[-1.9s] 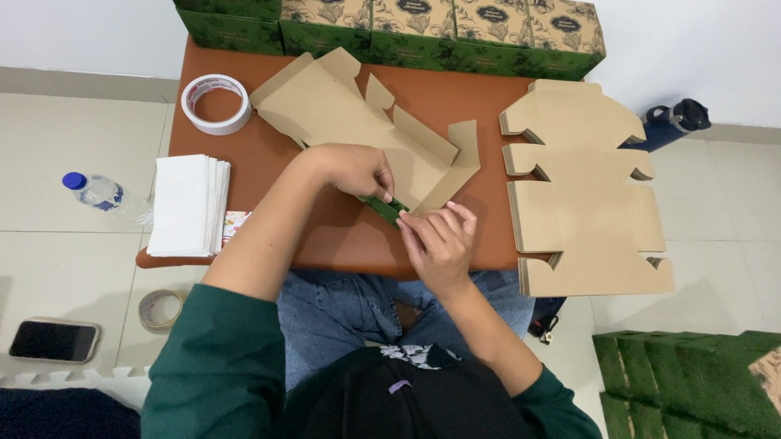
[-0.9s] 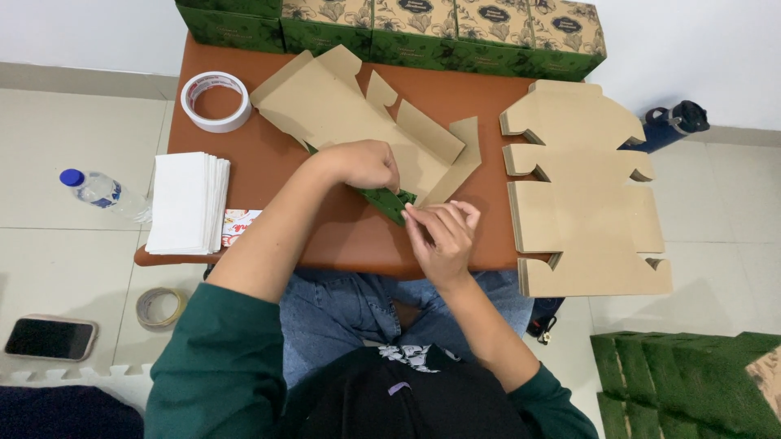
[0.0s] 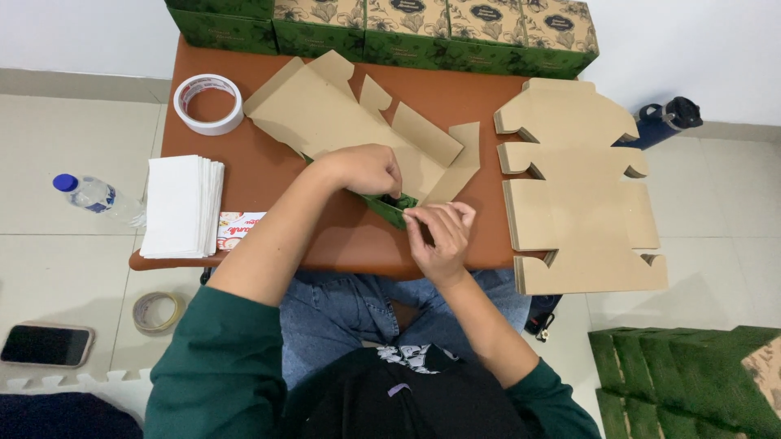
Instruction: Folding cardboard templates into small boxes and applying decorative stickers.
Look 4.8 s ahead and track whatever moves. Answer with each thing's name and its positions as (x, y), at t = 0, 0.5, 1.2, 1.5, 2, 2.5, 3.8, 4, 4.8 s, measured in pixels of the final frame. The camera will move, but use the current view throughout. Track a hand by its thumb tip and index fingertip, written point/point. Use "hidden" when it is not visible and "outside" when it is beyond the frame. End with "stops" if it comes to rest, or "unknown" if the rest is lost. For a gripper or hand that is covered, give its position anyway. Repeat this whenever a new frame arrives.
green and kraft floral cardboard box: (366, 139) (363, 141) (357, 145) (377, 161) (416, 172) (397, 167) (399, 157) (397, 157) (388, 161)
left hand: (397, 191)/(400, 195) (398, 194)/(401, 197) (402, 223)/(406, 217) (395, 236)/(391, 249) (331, 220)/(358, 207) (385, 256)/(379, 244) (398, 222)/(397, 212) stops
right hand: (405, 212)/(406, 211) (408, 210)/(409, 212) (472, 195)/(450, 175) (488, 217)/(477, 207) (416, 264)/(414, 267) (422, 224)/(420, 227) (475, 186)/(445, 175) (475, 189)/(456, 181) (435, 196)/(425, 198)

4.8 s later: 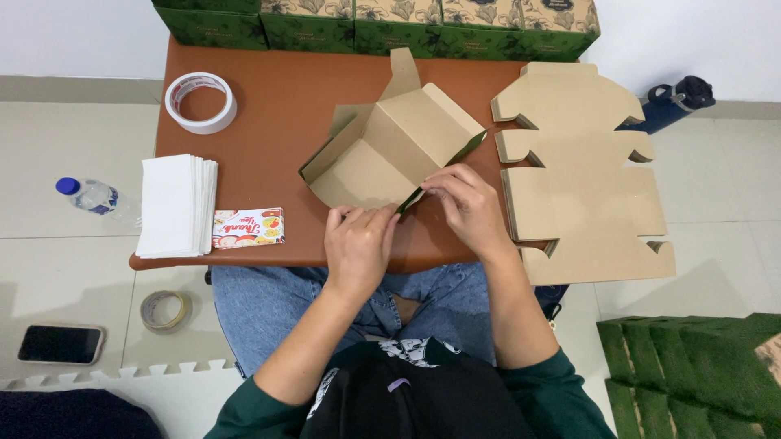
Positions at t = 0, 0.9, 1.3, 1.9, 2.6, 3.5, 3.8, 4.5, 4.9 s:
green and kraft floral cardboard box: (386, 152) (380, 155) (383, 162) (405, 161) (409, 159) (397, 165) (405, 159) (407, 153) (407, 153)
left hand: (396, 215)/(394, 208) (423, 241)/(412, 211) (361, 224)/(364, 220) (436, 254)/(457, 241) (384, 205)/(382, 208) (381, 244)/(382, 216) (369, 223)/(368, 218) (255, 281)/(243, 251) (263, 277)/(251, 251)
right hand: (434, 186)/(424, 189) (436, 193)/(424, 200) (436, 202)/(417, 191) (493, 208)/(472, 191) (440, 228)/(438, 229) (434, 236)/(435, 216) (438, 224)/(424, 224) (265, 248)/(253, 232) (270, 238)/(264, 232)

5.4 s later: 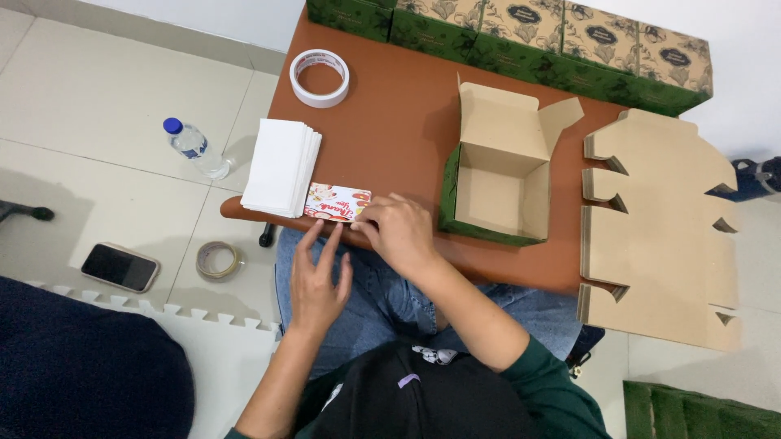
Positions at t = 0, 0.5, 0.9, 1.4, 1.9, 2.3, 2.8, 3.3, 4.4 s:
green and kraft floral cardboard box: (500, 174) (500, 174) (500, 174) (500, 174) (500, 174) (500, 174) (500, 174) (491, 184) (516, 184)
Thank You sticker: (338, 202) (373, 179) (515, 192) (508, 200) (487, 202) (486, 205) (494, 200) stops
left hand: (345, 255)/(341, 225) (366, 220)/(370, 193) (481, 185)/(485, 182) (476, 175)/(485, 173) (468, 177)/(475, 180) (467, 181)/(471, 184) (473, 82)/(478, 78) (449, 89)/(454, 123) (487, 175)/(484, 123)
right hand: (361, 227)/(364, 225) (375, 232)/(373, 225) (537, 181)/(541, 161) (526, 201)/(523, 190) (507, 188)/(500, 191) (506, 187)/(503, 198) (613, 125)/(612, 121) (582, 117)/(561, 126) (568, 173)/(595, 138)

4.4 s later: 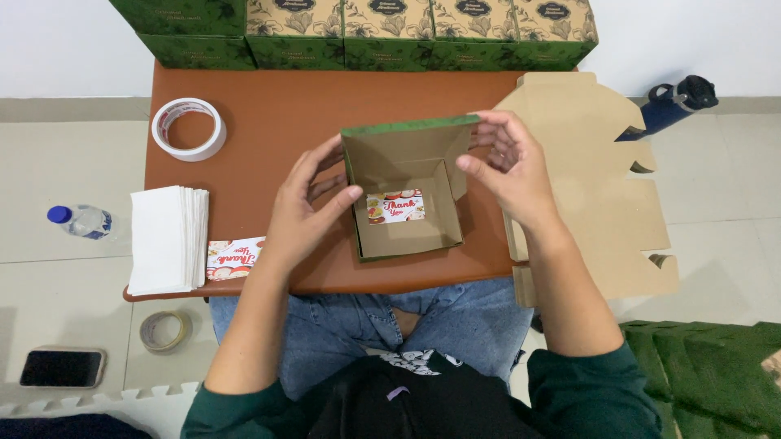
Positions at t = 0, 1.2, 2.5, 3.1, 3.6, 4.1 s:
green and kraft floral cardboard box: (406, 185) (407, 204) (408, 201) (406, 198) (397, 197) (316, 32)
left hand: (362, 192)/(343, 136) (387, 258)/(388, 221) (386, 247)/(387, 214) (386, 247)/(395, 215) (361, 251)/(338, 215) (282, 90)/(250, 23)
right hand: (453, 162)/(471, 116) (451, 237)/(451, 204) (457, 231)/(457, 217) (459, 229)/(452, 223) (442, 238)/(456, 204) (384, 96)/(399, 48)

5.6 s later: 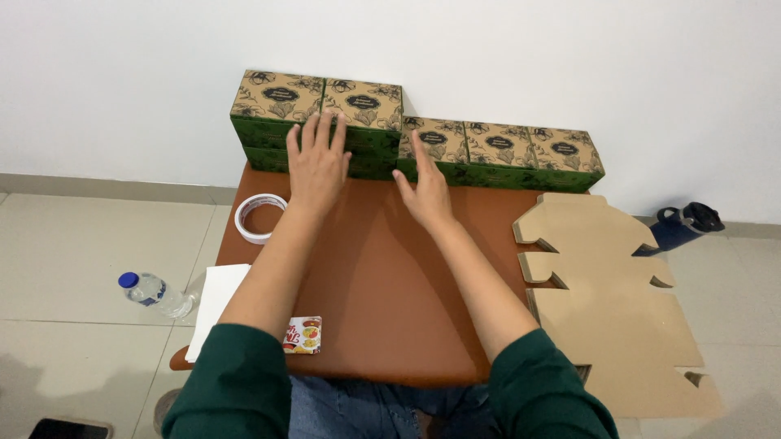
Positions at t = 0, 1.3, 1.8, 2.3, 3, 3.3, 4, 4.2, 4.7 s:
green and kraft floral cardboard box: (362, 116) (365, 136) (365, 136) (365, 136) (365, 136) (365, 136) (365, 136) hidden hidden
flat die-cut cardboard box template: (604, 299) (604, 299) (607, 305) (610, 301) (539, 306) (435, 303) (423, 275) stops
left hand: (346, 153)/(341, 117) outside/(617, 398) (628, 437)/(612, 403) (644, 390)/(642, 392) (532, 428)/(544, 419) (379, 433)/(395, 411) (396, 357)/(388, 314) (398, 357)/(391, 319) (385, 362)/(390, 318)
right hand: (397, 169)/(416, 127) (667, 419)/(662, 387) outside/(676, 399) (688, 426)/(668, 394) (603, 431)/(584, 410) (482, 418)/(475, 410) (443, 373)/(455, 323) (451, 373)/(455, 328) (389, 388)/(392, 333)

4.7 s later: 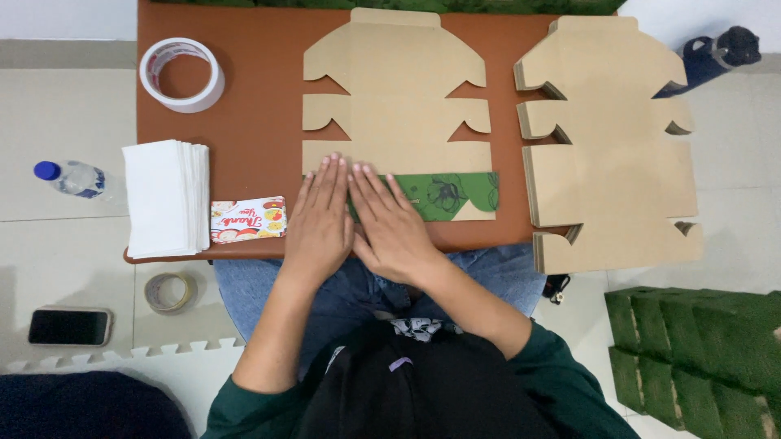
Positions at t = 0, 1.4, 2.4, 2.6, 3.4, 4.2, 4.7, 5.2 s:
flat die-cut cardboard box template: (397, 122) (395, 156) (390, 132) (391, 131) (389, 119) (389, 45) (401, 134) (396, 122)
left hand: (343, 209)/(345, 162) (324, 242)/(337, 236) (364, 165)/(363, 132) (383, 165)/(380, 126) (350, 109)/(309, 70) (302, 49)/(282, 18) (322, 157)/(325, 145) (323, 118)/(314, 102)
right hand: (350, 234)/(349, 178) (497, 224)/(489, 219) (435, 158)/(441, 123) (393, 161)/(395, 123) (443, 109)/(465, 75) (480, 39)/(487, 28) (491, 136)/(482, 125) (464, 119)/(469, 102)

